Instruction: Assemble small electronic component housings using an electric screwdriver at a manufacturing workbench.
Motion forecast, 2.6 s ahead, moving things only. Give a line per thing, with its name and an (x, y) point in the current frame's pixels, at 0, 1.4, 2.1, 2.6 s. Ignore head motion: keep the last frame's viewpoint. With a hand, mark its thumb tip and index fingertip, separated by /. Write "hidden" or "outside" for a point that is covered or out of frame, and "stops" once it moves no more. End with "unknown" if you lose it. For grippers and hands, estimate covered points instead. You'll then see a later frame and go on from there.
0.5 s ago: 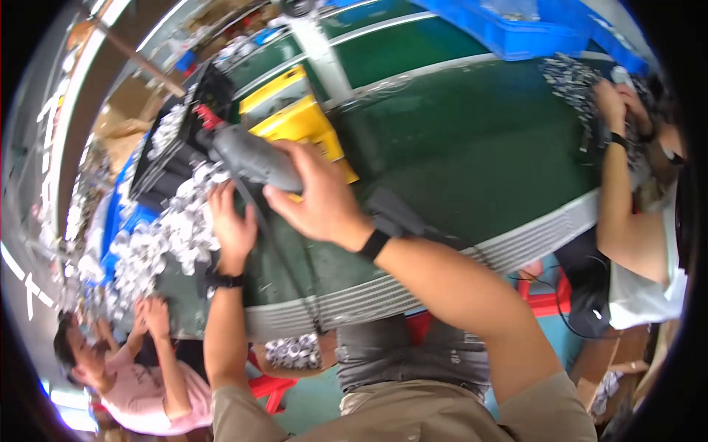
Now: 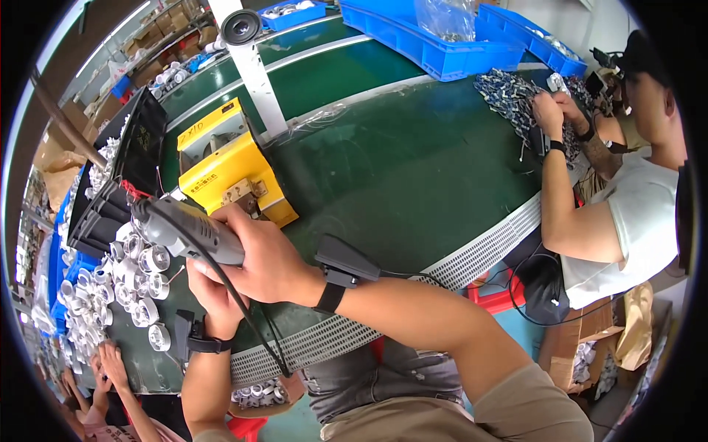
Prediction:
left hand: (230, 261)/(212, 241) (235, 281)/(200, 251) (236, 277)/(215, 255) (239, 278)/(214, 249)

